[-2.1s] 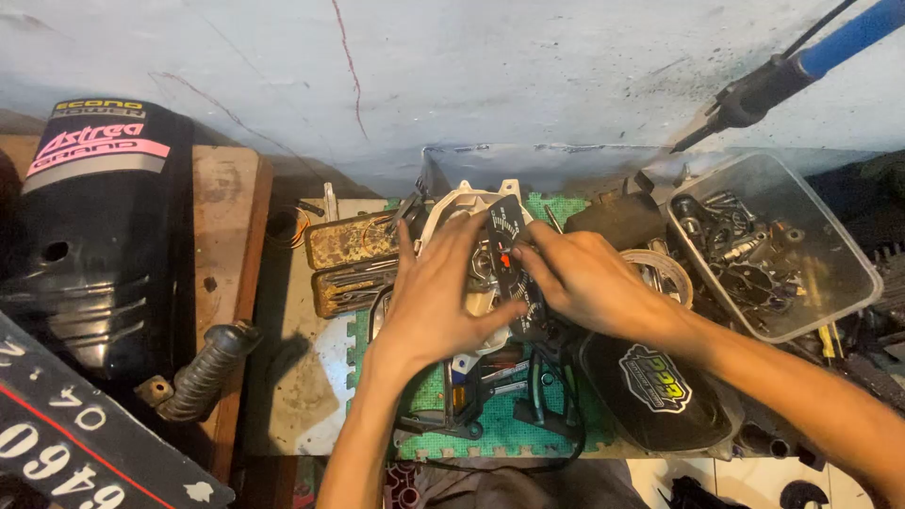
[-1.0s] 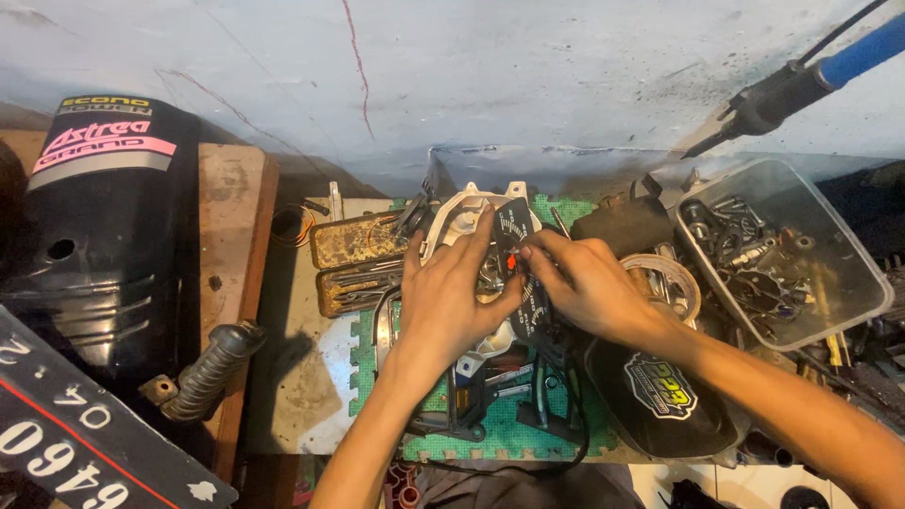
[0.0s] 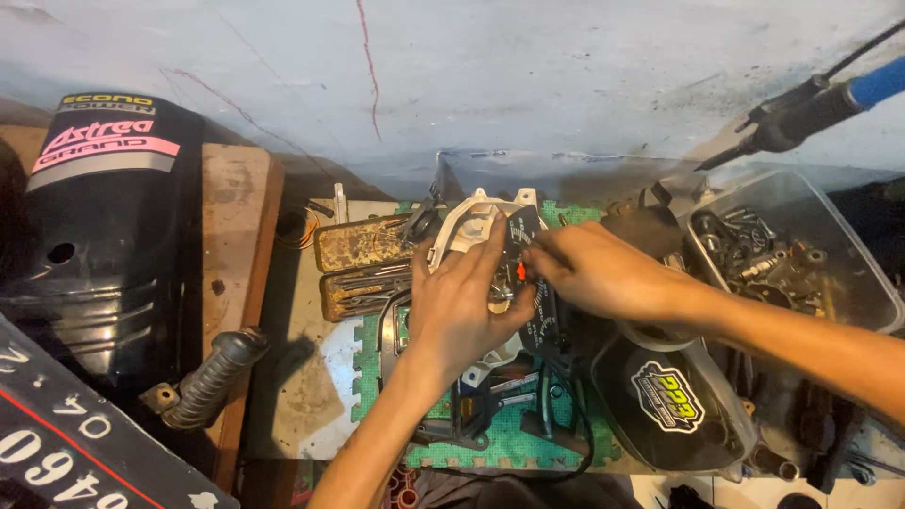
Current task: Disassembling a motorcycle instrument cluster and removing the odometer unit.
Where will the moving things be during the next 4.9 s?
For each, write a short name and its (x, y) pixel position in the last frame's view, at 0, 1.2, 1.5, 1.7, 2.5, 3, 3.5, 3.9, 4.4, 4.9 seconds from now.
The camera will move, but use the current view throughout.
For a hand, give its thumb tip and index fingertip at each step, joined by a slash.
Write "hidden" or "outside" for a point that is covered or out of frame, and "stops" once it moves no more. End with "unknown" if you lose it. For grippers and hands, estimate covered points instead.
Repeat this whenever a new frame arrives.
black speedometer dial unit with red needle: (532, 274) (530, 271) (532, 273) (532, 272) (534, 281) (539, 282) stops
small bent metal screwdriver: hidden hidden hidden hidden hidden (581, 281) (579, 300) (583, 337) (570, 335) (566, 332)
left hand: (527, 294)/(501, 211) (527, 296)/(500, 214) (527, 300)/(502, 218) (529, 303)/(503, 215) (529, 298)/(504, 217) (529, 300)/(502, 219) (532, 294)/(530, 246) (533, 296)/(537, 256) stops
right hand: (526, 260)/(542, 267) (531, 263)/(553, 262) (526, 270)/(550, 259) (530, 270)/(554, 259) (548, 287)/(542, 255) (582, 275)/(586, 255) (581, 312)/(578, 286) (595, 347)/(596, 323) (580, 348)/(596, 341) (578, 346)/(592, 338)

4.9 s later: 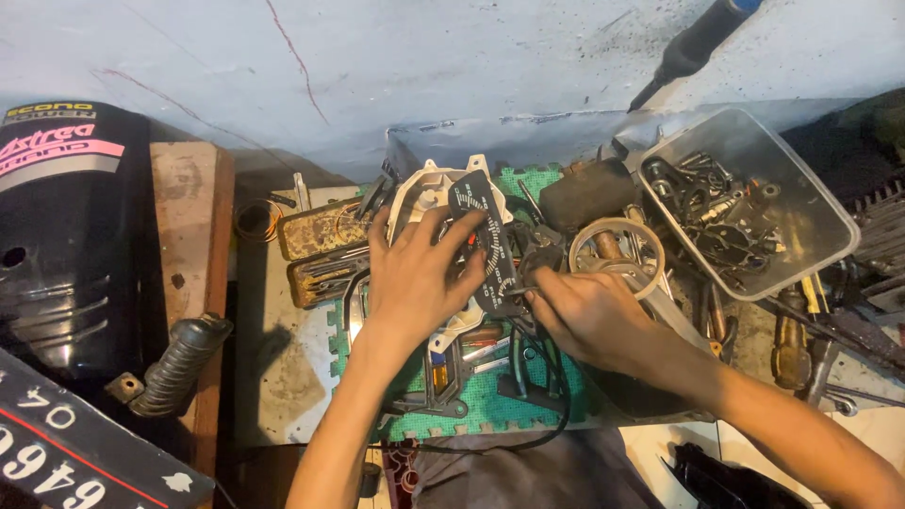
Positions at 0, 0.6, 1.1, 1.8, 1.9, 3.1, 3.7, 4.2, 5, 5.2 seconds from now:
left hand: (481, 256)/(479, 215) (498, 323)/(479, 242) (485, 323)/(490, 248) (485, 328)/(488, 249) (485, 329)/(489, 248) (495, 323)/(490, 249) (491, 323)/(490, 247) (484, 319)/(492, 247) (492, 324)/(488, 246) (502, 321)/(490, 249)
right hand: (532, 303)/(545, 293) (530, 304)/(533, 270) (528, 305)/(532, 290) (545, 302)/(546, 289) (546, 297)/(544, 287) (555, 321)/(560, 307) (543, 317)/(545, 305) (538, 313)/(538, 300) (551, 321)/(549, 300) (549, 312)/(542, 288)

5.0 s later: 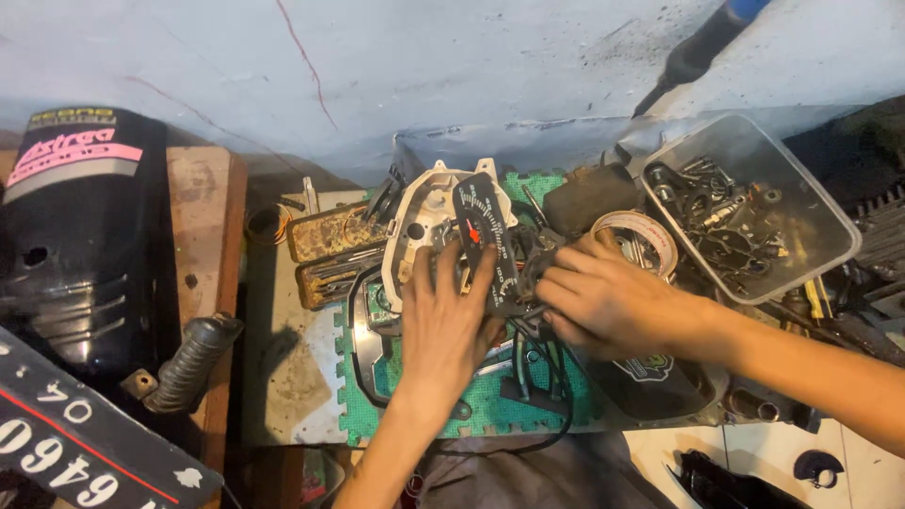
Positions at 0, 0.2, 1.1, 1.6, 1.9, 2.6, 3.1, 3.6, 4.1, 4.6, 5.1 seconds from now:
small bent metal screwdriver: hidden (537, 294) (596, 308) (512, 294) (531, 323) hidden hidden hidden hidden hidden hidden
left hand: (495, 323)/(490, 246) (505, 320)/(493, 249) (552, 355)/(579, 316) (494, 316)/(493, 301) (542, 351)/(544, 338) (521, 325)/(497, 286) (517, 317)/(509, 295) (515, 318)/(511, 291) (517, 319)/(506, 290) (518, 321)/(501, 288) (504, 322)/(468, 295)
right hand: (553, 320)/(551, 299) (550, 310)/(543, 287) (604, 326)/(597, 302) (752, 240)/(749, 205) (593, 371)/(546, 331) (585, 322)/(560, 293) (589, 319)/(559, 287) (578, 320)/(557, 288) (587, 322)/(550, 291) (585, 324)/(539, 291) (539, 320)/(515, 294)

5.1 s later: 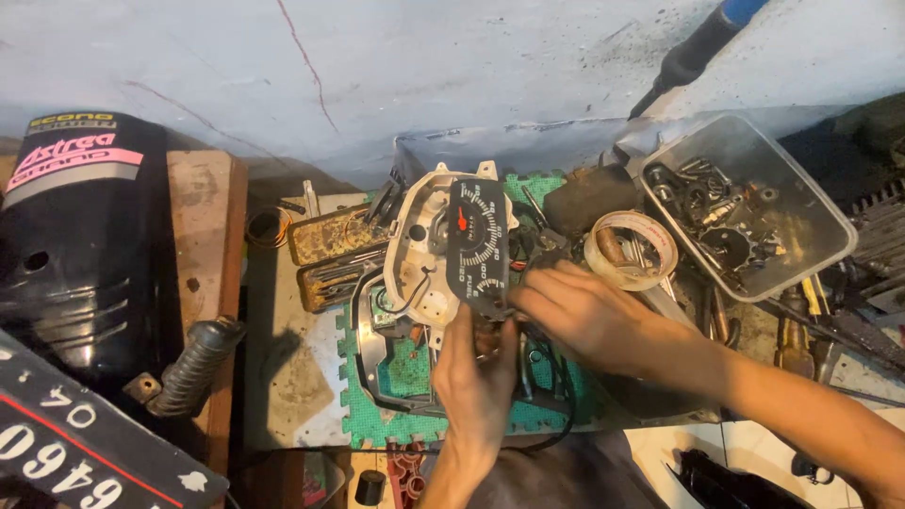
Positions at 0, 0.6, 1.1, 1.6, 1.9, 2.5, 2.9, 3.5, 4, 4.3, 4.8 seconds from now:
black speedometer dial unit with red needle: (478, 245) (467, 246) (469, 247) (476, 248) (480, 246) (484, 246) (484, 244) (485, 247) (486, 246) (478, 250) (471, 269)
left hand: (507, 326)/(470, 299) (468, 321)/(447, 294) (467, 324)/(449, 293) (472, 322)/(453, 291) (470, 322)/(455, 289) (474, 320)/(457, 284) (469, 322)/(458, 282) (464, 330)/(458, 283) (478, 318)/(460, 282) (472, 313)/(446, 280) (482, 336)/(450, 321)
right hand: (542, 324)/(518, 298) (506, 321)/(493, 311) (512, 329)/(477, 312) (522, 332)/(508, 311) (535, 338)/(494, 305) (507, 320)/(493, 298) (504, 326)/(500, 308) (525, 328)/(505, 311) (507, 319)/(497, 304) (521, 310)/(526, 300) (504, 255)/(519, 259)

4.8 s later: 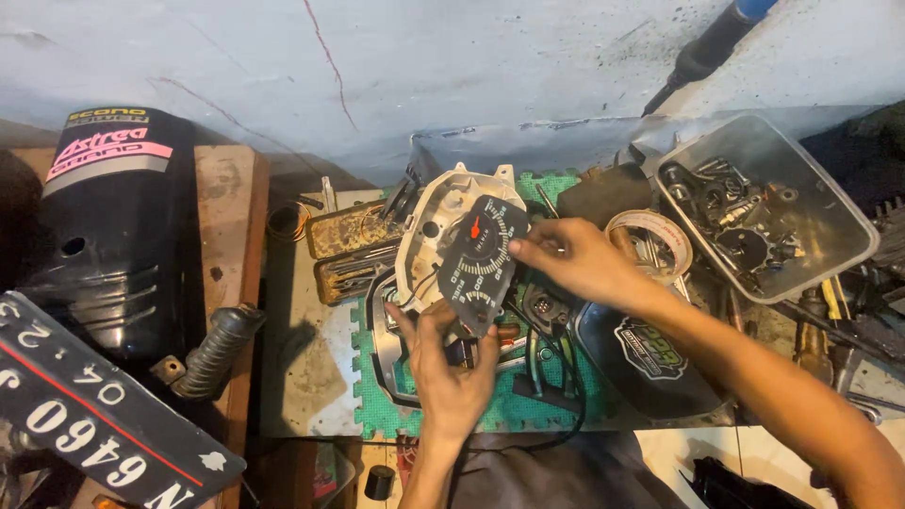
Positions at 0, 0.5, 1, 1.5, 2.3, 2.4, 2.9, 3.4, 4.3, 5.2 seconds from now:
black speedometer dial unit with red needle: (482, 263) (482, 265) (472, 243) (474, 240) (478, 250) (472, 250) (482, 254) stops
small bent metal screwdriver: hidden hidden hidden hidden (522, 228) (515, 237) (474, 258) (474, 258) hidden hidden
left hand: (493, 330)/(461, 314) (505, 342)/(461, 304) (463, 279)/(414, 263) (462, 252)/(434, 228) (454, 261)/(443, 241) (451, 269)/(439, 249) (472, 277)/(450, 240) (476, 276)/(458, 258) (476, 278)/(454, 256) (483, 276)/(466, 254)
right hand: (514, 251)/(530, 255) (509, 264)/(517, 269) (507, 256)/(507, 258) (488, 239)/(479, 201) (528, 239)/(521, 211) (519, 250)/(515, 224) (494, 268)/(479, 241) (492, 265)/(484, 245) (493, 267)/(483, 243) (520, 283)/(499, 253)

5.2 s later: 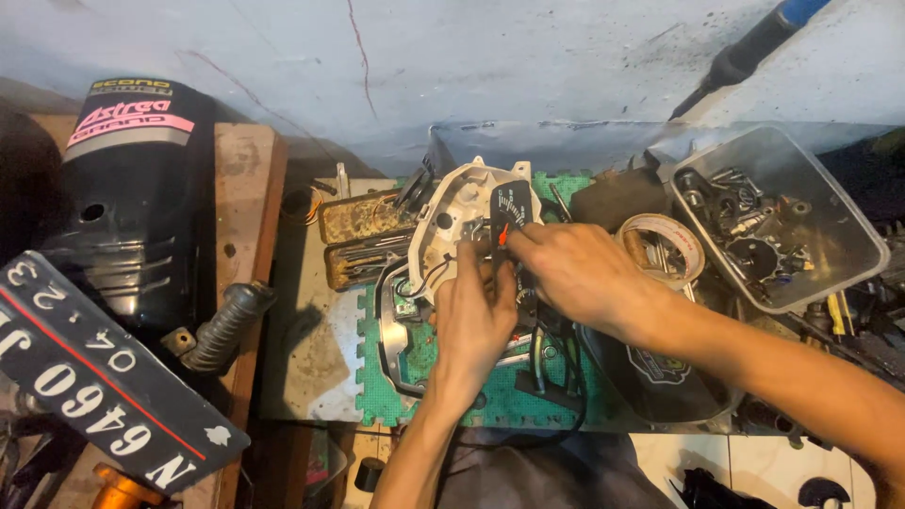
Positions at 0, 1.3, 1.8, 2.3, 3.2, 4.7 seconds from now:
right hand: (541, 278)/(522, 247) (524, 262)/(529, 243) (514, 261)/(523, 249) (519, 255)/(517, 244) (522, 273)/(513, 246) (514, 262)/(524, 244)

